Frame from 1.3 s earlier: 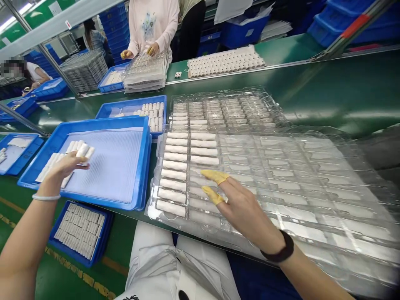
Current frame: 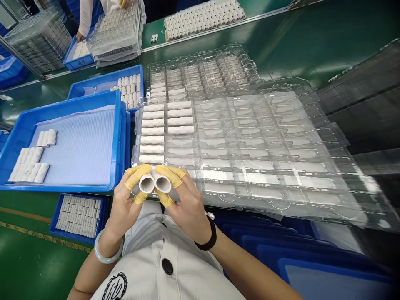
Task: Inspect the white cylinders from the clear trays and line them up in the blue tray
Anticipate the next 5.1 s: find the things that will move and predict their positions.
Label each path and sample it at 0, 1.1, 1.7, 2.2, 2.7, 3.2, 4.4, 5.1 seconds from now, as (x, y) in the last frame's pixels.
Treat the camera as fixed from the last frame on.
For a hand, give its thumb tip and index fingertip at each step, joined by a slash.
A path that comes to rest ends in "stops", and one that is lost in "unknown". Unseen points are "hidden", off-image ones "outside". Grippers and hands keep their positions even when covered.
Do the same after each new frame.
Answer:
white cylinder: (147, 183) (148, 181) (147, 178) (145, 185) (143, 184) (141, 187) (155, 192) (150, 184)
white cylinder: (162, 184) (168, 180) (167, 177) (171, 186) (171, 191) (168, 192) (178, 181) (180, 179)
left hand: (148, 186)/(152, 169) (139, 174)/(148, 167) (136, 175)/(145, 165) (140, 169)/(153, 167) (139, 165)/(153, 179) (141, 165)/(152, 168) (161, 183)/(163, 168) (147, 169)/(159, 172)
right hand: (160, 184)/(151, 166) (165, 170)/(158, 171) (165, 168)/(160, 170) (167, 170)/(155, 170) (175, 160)/(152, 168) (171, 161)/(151, 175) (159, 180)/(167, 183) (185, 153)/(162, 162)

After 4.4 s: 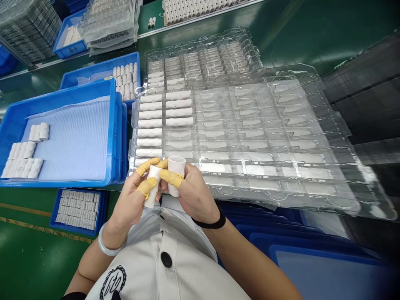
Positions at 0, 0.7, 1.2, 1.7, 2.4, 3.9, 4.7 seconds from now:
white cylinder: (152, 186) (147, 178) (143, 177) (143, 177) (142, 175) stops
white cylinder: (176, 175) (178, 173) (175, 175) (173, 179) (168, 176) (163, 178) (166, 176)
left hand: (158, 176)/(161, 161) (144, 163)/(157, 166) (139, 161)/(152, 160) (140, 159)/(152, 169) (135, 157)/(153, 159) (131, 157)/(149, 161) (135, 159)/(151, 161)
right hand: (156, 174)/(164, 176) (184, 145)/(159, 155) (180, 152)/(157, 155) (178, 151)/(156, 158) (175, 150)/(150, 155) (171, 156)/(149, 156) (177, 149)/(154, 157)

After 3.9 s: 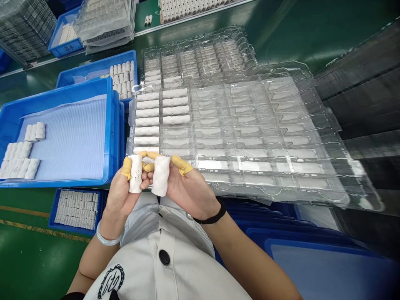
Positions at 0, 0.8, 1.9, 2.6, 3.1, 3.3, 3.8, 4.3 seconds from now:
white cylinder: (136, 173) (137, 173) (171, 128) (177, 129) stops
white cylinder: (161, 175) (164, 174) (178, 129) (172, 139) (177, 139) stops
white cylinder: hidden hidden hidden hidden hidden (62, 164) (140, 171) (139, 176)
white cylinder: hidden hidden hidden hidden hidden (76, 156) (157, 171) (156, 174)
left hand: (128, 155)/(146, 159) (133, 158)/(148, 159) (91, 167)/(93, 153) (43, 166)/(29, 166) unknown
right hand: (168, 153)/(146, 154) (174, 146)/(152, 154) (179, 128)/(174, 127) (172, 143)/(170, 137) (175, 152)/(169, 144) (146, 167)/(140, 160) (149, 174)/(145, 160) (150, 174)/(142, 158)

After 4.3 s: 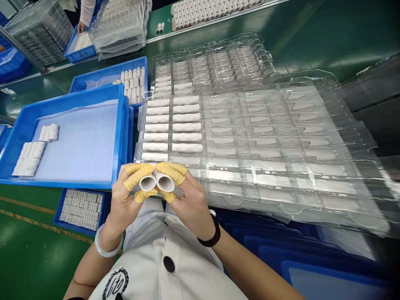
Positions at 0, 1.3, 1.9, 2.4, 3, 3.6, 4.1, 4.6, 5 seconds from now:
white cylinder: (148, 183) (151, 175) (150, 173) (150, 173) (149, 182) (146, 180) (146, 185) (146, 189) (151, 190)
white cylinder: (165, 183) (171, 178) (169, 175) (169, 175) (173, 183) (174, 184) (170, 188) (173, 187) (174, 203)
left hand: (154, 188)/(154, 170) (136, 165)/(147, 164) (135, 164)/(146, 163) (134, 166)/(145, 163) (142, 163)/(157, 165) (142, 161)/(156, 173) (152, 173)/(152, 163) (146, 164)/(155, 170) (149, 171)/(155, 167)
right hand: (158, 182)/(152, 166) (168, 163)/(159, 167) (169, 162)/(161, 166) (169, 163)/(161, 166) (171, 168)/(158, 165) (178, 158)/(158, 164) (170, 167)/(157, 172) (159, 182)/(159, 173) (158, 191)/(160, 187)

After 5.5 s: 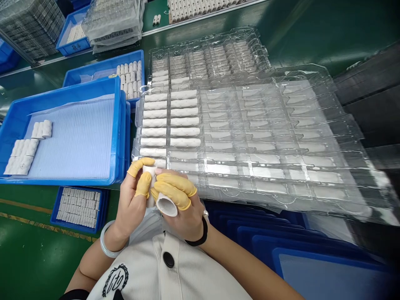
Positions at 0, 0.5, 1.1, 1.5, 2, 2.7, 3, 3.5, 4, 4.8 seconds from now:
white cylinder: (149, 182) (149, 182) (147, 183) (146, 187) (146, 184) (144, 184) (145, 184) (129, 158) (149, 101) (134, 89)
white cylinder: (167, 204) (165, 208) (159, 211) (185, 184) (174, 183) (173, 185) (172, 186) (163, 177) (165, 110) hidden
left hand: (146, 172)/(152, 164) (146, 173)/(151, 165) (143, 162)/(150, 171) (146, 161)/(157, 168) (150, 164)/(155, 163) (150, 166)/(157, 163) (148, 164)/(158, 160) (126, 147)/(125, 135) (100, 157)/(101, 144) (56, 174)/(61, 169)
right hand: (153, 191)/(153, 185) (153, 196)/(150, 190) (152, 198)/(144, 192) (166, 181)/(168, 171) (184, 149)/(158, 172) (182, 153)/(160, 183) (180, 153)/(160, 179) (142, 179)/(149, 170) (146, 115)/(150, 103) (125, 86)/(131, 84)

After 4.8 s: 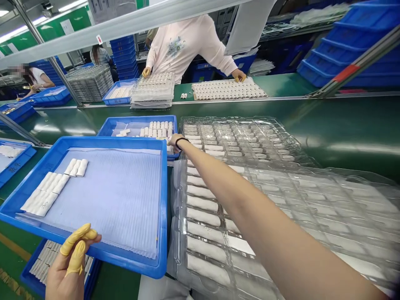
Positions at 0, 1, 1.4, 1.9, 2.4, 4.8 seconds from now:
white cylinder: hidden outside outside outside outside (247, 253)
left hand: (81, 238)/(84, 226) (193, 274)/(199, 272) (213, 293)/(220, 287) outside/(231, 298) outside/(234, 292) (76, 190)/(59, 189)
right hand: (163, 143)/(167, 141) outside outside/(217, 293) outside/(230, 293) outside/(257, 283) (260, 265)/(246, 244)

